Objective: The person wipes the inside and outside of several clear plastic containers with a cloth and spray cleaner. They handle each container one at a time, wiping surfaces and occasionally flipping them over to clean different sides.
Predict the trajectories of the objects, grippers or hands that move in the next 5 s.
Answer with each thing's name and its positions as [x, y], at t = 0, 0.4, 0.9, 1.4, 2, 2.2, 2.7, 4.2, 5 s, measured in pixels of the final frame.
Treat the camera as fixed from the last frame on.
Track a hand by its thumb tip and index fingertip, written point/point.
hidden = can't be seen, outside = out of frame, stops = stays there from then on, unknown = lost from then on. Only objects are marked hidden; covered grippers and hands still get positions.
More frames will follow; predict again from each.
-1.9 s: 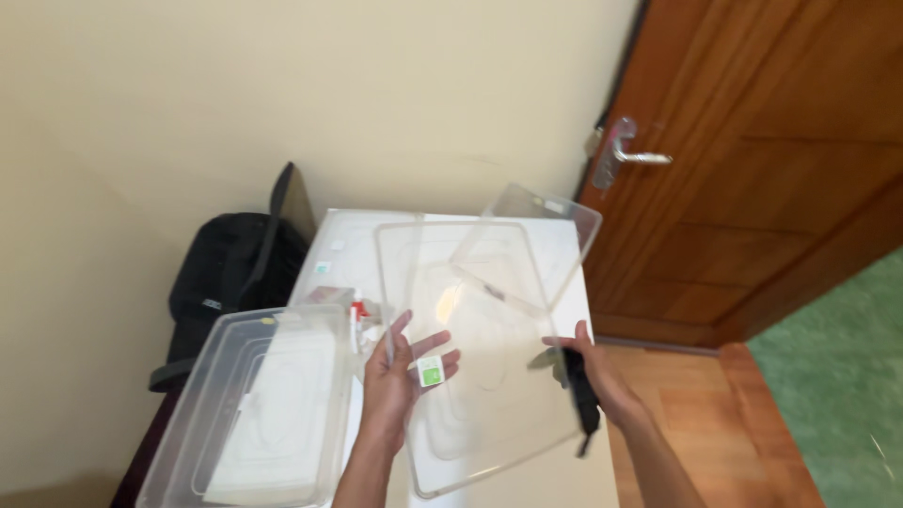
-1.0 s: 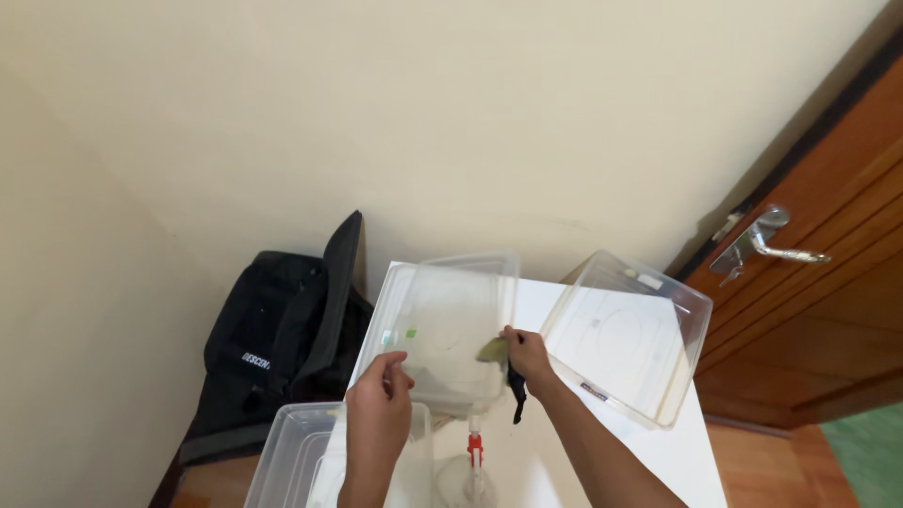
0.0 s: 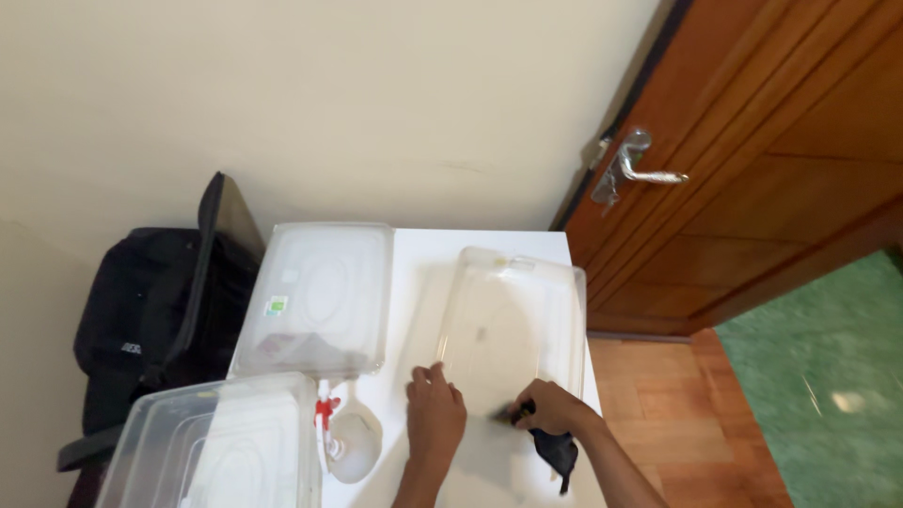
shallow clear plastic container: [511, 346] [513, 396] [512, 428] [501, 431] stops
black and yellow cloth: [547, 440] [535, 425] [485, 478] outside [454, 454] [437, 469] [392, 507] [411, 482] [437, 439]
spray bottle with red trigger: [346, 435] [346, 435] [341, 440] [468, 416] outside outside outside outside [471, 264]
left hand: [452, 389]/[438, 367] [435, 466]/[429, 419] outside/[418, 507] [488, 503]/[467, 455] [447, 473]/[440, 475] [422, 483]/[421, 474] outside [392, 492]/[402, 494] [429, 451]/[429, 439]
right hand: [522, 427]/[518, 411] [524, 406]/[524, 409] [314, 499]/[345, 396] [472, 356]/[448, 349] [533, 441]/[538, 465] [574, 440]/[575, 461] outside [552, 476]/outside [460, 226]/[463, 215]

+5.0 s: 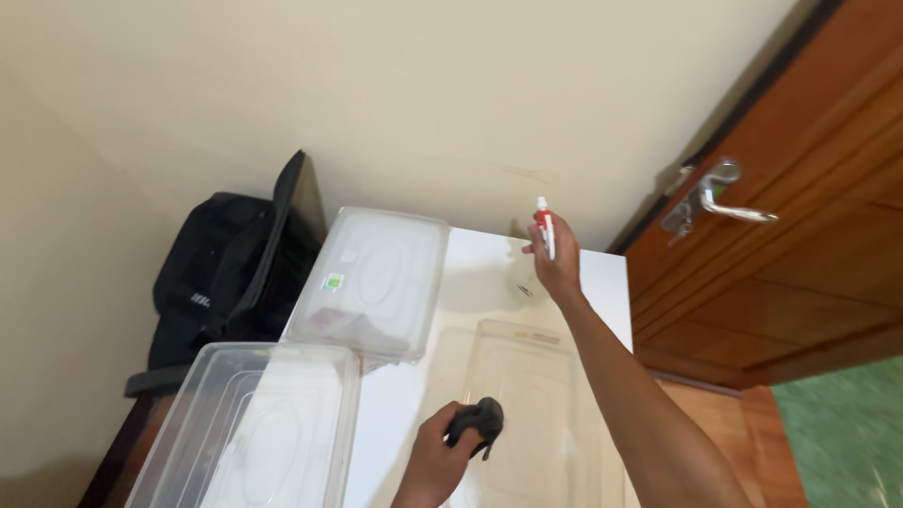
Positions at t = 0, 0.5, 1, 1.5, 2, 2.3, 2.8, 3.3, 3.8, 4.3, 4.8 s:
shallow clear plastic container: [529, 421] [529, 421] [529, 421] [529, 421] [529, 421] [529, 421] [529, 421] [537, 426] [548, 423] [545, 418] [536, 416]
black and yellow cloth: [478, 423] [513, 398] [524, 420] [525, 412] [521, 401] [531, 419] [626, 423] [547, 379] [524, 387] [528, 366] [567, 389]
left hand: [472, 430]/[473, 420] [498, 385]/[501, 391] [539, 395]/[520, 397] [516, 405]/[510, 389] [530, 406]/[525, 396] [550, 413]/[540, 388] [479, 377]/[464, 350] [470, 377]/[459, 354] stops
right hand: [531, 225]/[535, 215] [546, 337]/[571, 337] [539, 420]/[547, 393] [540, 420]/[539, 408] [535, 414]/[537, 387] [539, 416]/[542, 401] [621, 385]/[608, 392] [504, 370]/[514, 356] [480, 368]/[482, 344] [499, 350]/[499, 327] [548, 355]/[577, 343]

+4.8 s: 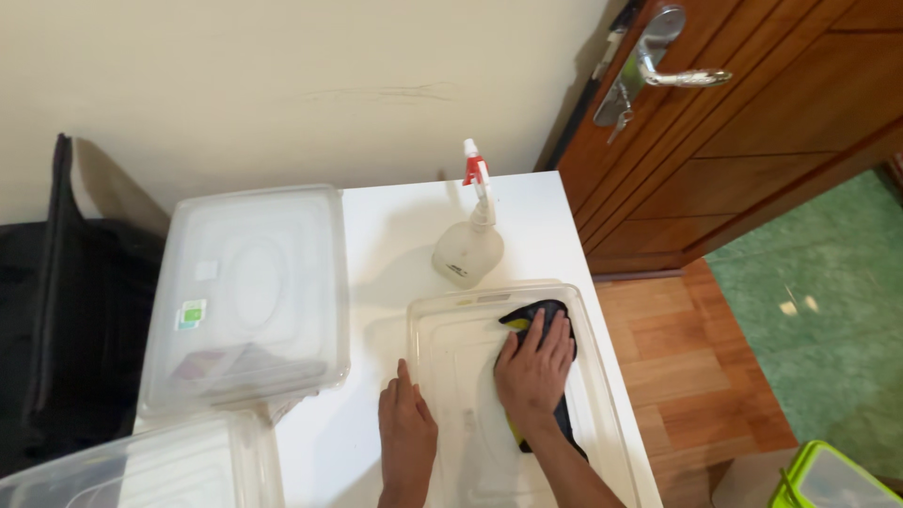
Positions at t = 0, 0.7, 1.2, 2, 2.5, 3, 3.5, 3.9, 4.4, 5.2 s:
black and yellow cloth: [543, 370] [482, 405] [491, 419] [472, 507] outside outside outside outside outside [563, 404]
left hand: [421, 393]/[403, 362] [414, 381]/[409, 360] [415, 378]/[412, 358] [422, 387]/[414, 373] [417, 413]/[405, 391] [414, 422]/[399, 396] [418, 432]/[402, 404] [417, 433]/[399, 405] [421, 431]/[401, 402] [421, 446]/[408, 401]
right hand: [511, 334]/[541, 310] [439, 408]/[432, 364] [454, 413]/[448, 373] outside outside outside outside outside outside [566, 419]/[570, 407]

